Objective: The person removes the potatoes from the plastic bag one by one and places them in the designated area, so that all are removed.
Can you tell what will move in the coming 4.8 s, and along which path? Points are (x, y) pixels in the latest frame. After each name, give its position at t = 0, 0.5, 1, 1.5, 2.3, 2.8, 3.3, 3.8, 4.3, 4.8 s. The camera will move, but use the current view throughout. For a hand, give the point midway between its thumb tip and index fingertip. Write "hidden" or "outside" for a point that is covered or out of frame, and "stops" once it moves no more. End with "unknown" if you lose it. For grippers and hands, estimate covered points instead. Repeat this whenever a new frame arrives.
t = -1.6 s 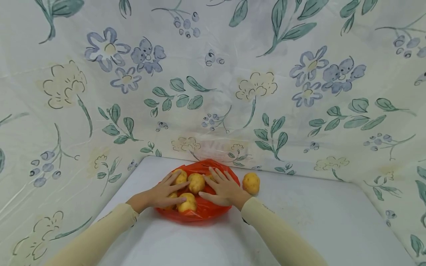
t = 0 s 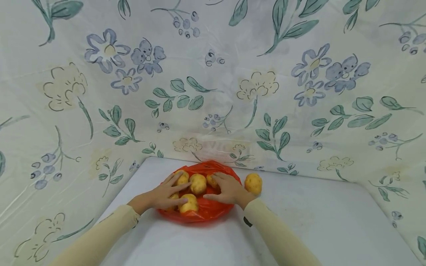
right hand: (197, 184) (196, 184) (200, 181) (204, 180) (206, 177) (206, 177) (203, 178) stops

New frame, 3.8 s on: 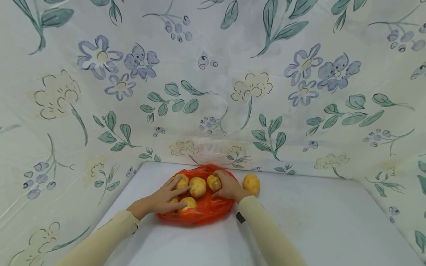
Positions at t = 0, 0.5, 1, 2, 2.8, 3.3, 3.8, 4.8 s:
yellow potato with a dark blemish: (214, 183) (214, 184) (214, 184) (216, 182) (217, 178) (217, 174) (221, 169) (235, 160)
right hand: (202, 183) (202, 184) (202, 184) (203, 183) (203, 178) (203, 174) (206, 169) (219, 159)

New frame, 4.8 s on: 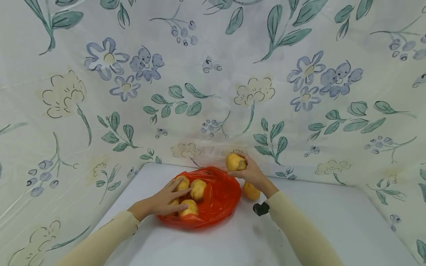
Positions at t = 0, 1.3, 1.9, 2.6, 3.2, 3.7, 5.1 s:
yellow potato with a dark blemish: (236, 163) (256, 165) (264, 168) (275, 175) (276, 180) (276, 184) (271, 190)
right hand: (221, 162) (241, 164) (249, 167) (260, 172) (260, 176) (261, 182) (257, 187)

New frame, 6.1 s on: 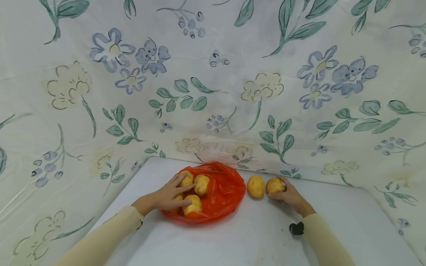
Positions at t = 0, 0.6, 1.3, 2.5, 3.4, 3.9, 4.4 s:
right hand: (260, 185) (262, 186) (262, 188) (270, 177) (273, 174) (254, 167) (237, 163)

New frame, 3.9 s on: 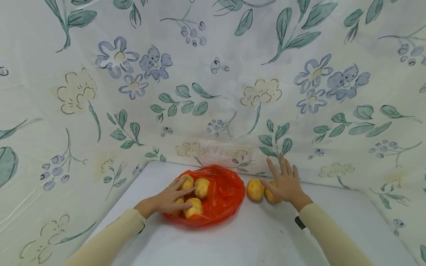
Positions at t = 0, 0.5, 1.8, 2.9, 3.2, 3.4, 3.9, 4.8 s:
right hand: (253, 169) (238, 165) (211, 170) (182, 183) (181, 184) (183, 185) (185, 185) (190, 186)

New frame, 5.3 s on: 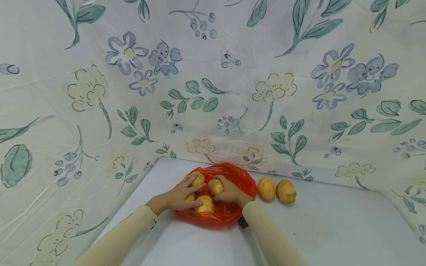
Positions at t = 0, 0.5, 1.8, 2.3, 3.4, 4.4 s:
oval yellow potato: (216, 187) (216, 187) (217, 187) (222, 179) (239, 171) (266, 168)
right hand: (202, 187) (203, 186) (203, 186) (208, 178) (223, 171) (249, 167)

